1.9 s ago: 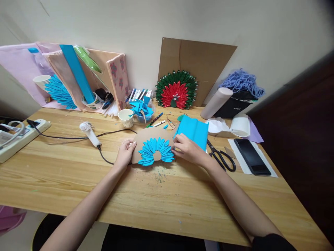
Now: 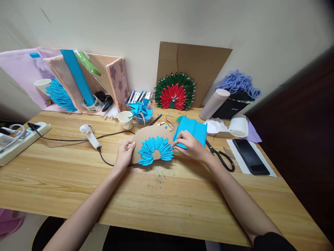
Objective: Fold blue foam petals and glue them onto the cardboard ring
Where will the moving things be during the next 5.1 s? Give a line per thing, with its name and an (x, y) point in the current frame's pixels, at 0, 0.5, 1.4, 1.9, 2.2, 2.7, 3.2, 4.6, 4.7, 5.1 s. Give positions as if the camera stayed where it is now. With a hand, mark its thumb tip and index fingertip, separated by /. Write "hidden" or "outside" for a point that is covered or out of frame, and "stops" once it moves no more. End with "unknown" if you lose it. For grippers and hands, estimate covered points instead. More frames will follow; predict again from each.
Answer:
cardboard ring with blue petals: (152, 145) (152, 146) (154, 146) (157, 143) (157, 143) (169, 126) (163, 128) (191, 124) (204, 113) (193, 130)
left hand: (138, 143)/(136, 143) (138, 143)/(137, 143) (138, 143)/(138, 143) (145, 149)/(143, 142) (142, 145)/(143, 143) (122, 136)/(127, 150) (152, 137)/(151, 146) (140, 146)/(137, 141) (142, 147)/(141, 141) (152, 137)/(151, 137)
right hand: (174, 147)/(174, 147) (172, 147)/(173, 148) (171, 142)/(172, 145) (171, 140)/(178, 146) (171, 140)/(177, 146) (188, 128)/(190, 133) (185, 131)/(187, 135) (211, 121)/(209, 126) (223, 118)/(218, 121) (213, 126)/(211, 130)

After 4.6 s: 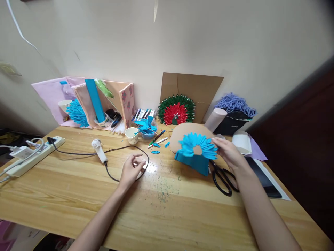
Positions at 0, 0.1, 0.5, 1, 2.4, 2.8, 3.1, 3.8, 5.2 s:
cardboard ring with blue petals: (193, 141) (205, 130) (196, 147) (189, 158) stops
white hot glue gun: (99, 149) (99, 149) (99, 149) (99, 149) (99, 149) (99, 149) (99, 149) (108, 156) (108, 166)
folded blue foam petal: (156, 152) (156, 152) (157, 152) (151, 154) (106, 170) (100, 171) (97, 169) (82, 168) (86, 168)
left hand: (145, 161)/(142, 156) (147, 162)/(146, 156) (156, 152)/(155, 152) (151, 154)/(150, 153) (107, 168)/(109, 168) (98, 165)/(108, 173) (96, 167)/(101, 173) (80, 167)/(84, 169) (85, 167)/(88, 168)
right hand: (211, 139)/(210, 143) (222, 136)/(219, 138) (214, 143)/(213, 147) (214, 144)/(215, 145) (111, 170)/(112, 168) (108, 171)/(105, 171) (109, 168)/(105, 165) (105, 165)/(106, 163) (108, 175)/(108, 176)

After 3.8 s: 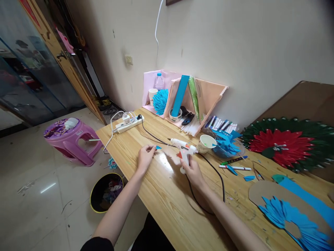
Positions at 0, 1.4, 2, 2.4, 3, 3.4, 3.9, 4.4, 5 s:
cardboard ring with blue petals: (290, 218) (290, 218) (290, 218) (290, 218) (282, 207) (273, 201) (272, 201) (271, 201) (267, 199)
white hot glue gun: (184, 151) (180, 160) (181, 154) (172, 142) (178, 141) stops
folded blue foam petal: (158, 148) (162, 150) (158, 147) (166, 152) (272, 188) (301, 188) (288, 178) (278, 177) (274, 171)
left hand: (156, 146)/(157, 148) (161, 148)/(160, 150) (156, 145)/(156, 147) (163, 151)/(162, 151) (265, 182)/(257, 179) (292, 185)/(282, 179) (283, 178)/(272, 173) (268, 174)/(265, 171) (269, 170)/(262, 164)
right hand: (180, 158)/(178, 155) (179, 168)/(175, 167) (179, 161)/(176, 160) (171, 149)/(172, 148) outside/(331, 220) (309, 213)/(325, 217) (307, 211)/(328, 229) (305, 209)/(322, 218) (297, 203)/(310, 218)

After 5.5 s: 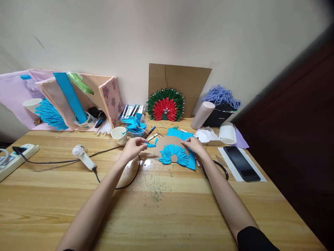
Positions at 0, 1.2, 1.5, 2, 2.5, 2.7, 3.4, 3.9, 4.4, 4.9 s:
cardboard ring with blue petals: (172, 151) (168, 144) (165, 161) stops
folded blue foam petal: (151, 146) (144, 142) (140, 150) (143, 156) (148, 158) (148, 159) (151, 160) stops
left hand: (149, 145)/(149, 143) (142, 141)/(143, 140) (138, 148)/(139, 148) (140, 153)/(142, 154) (144, 155)/(147, 155) (146, 155)/(148, 156) (148, 158)/(151, 159) (150, 158)/(150, 160) (150, 158)/(151, 157) (150, 157)/(149, 156)
right hand: (181, 142)/(185, 145) (182, 138)/(185, 139) (180, 150)/(182, 147) (152, 161)/(151, 161) (153, 160)/(154, 161) (153, 160)/(154, 160) (153, 160)/(154, 160) (153, 160)/(154, 160) (154, 160)/(154, 160) (153, 163)/(154, 164)

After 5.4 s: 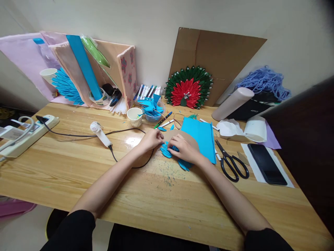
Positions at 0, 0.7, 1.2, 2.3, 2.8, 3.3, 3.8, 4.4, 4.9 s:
white hot glue gun: (100, 133) (100, 133) (100, 133) (100, 133) (100, 133) (100, 135) (103, 148) (106, 151) (106, 150)
folded blue foam petal: (162, 129) (162, 129) (162, 129) (150, 141) (110, 150) (90, 152) (84, 152) stops
left hand: (165, 143)/(163, 140) (165, 146)/(166, 142) (165, 147)/(165, 141) (147, 143)/(146, 143) (106, 149)/(111, 153) (84, 155)/(88, 152) (79, 154)/(81, 151) stops
right hand: (168, 149)/(168, 150) (178, 141)/(178, 141) (179, 139)/(179, 140) (154, 141)/(153, 140) (116, 150)/(113, 152) (102, 145)/(105, 138) (101, 158)/(103, 156) (104, 160)/(107, 162) (104, 160)/(107, 162)

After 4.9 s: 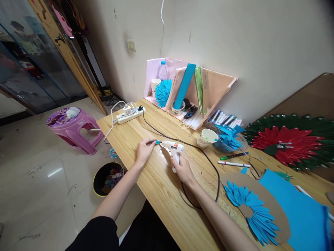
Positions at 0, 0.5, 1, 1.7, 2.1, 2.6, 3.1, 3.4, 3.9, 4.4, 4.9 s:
white hot glue gun: (174, 150) (174, 149) (179, 141) (166, 132) stops
folded blue foam petal: (158, 142) (157, 142) (155, 141) (190, 147) (240, 173) (238, 176) (237, 173) (237, 174) (239, 176) (242, 183) (243, 185)
left hand: (156, 142)/(157, 140) (156, 142)/(157, 140) (158, 144)/(156, 139) (193, 148)/(189, 144) (245, 171)/(239, 171) (242, 172)/(239, 173) (242, 170)/(238, 171) (240, 170)/(237, 171) (244, 173)/(240, 174) (244, 179)/(245, 181) (246, 182)/(246, 183)
right hand: (172, 157)/(171, 160) (172, 158)/(172, 161) (176, 147)/(173, 149) (206, 155)/(205, 158) (257, 187)/(253, 187) (252, 183)/(253, 186) (248, 188)/(249, 188) (248, 187)/(248, 188) (249, 192)/(248, 189) (250, 194)/(251, 192) (249, 193)/(252, 192)

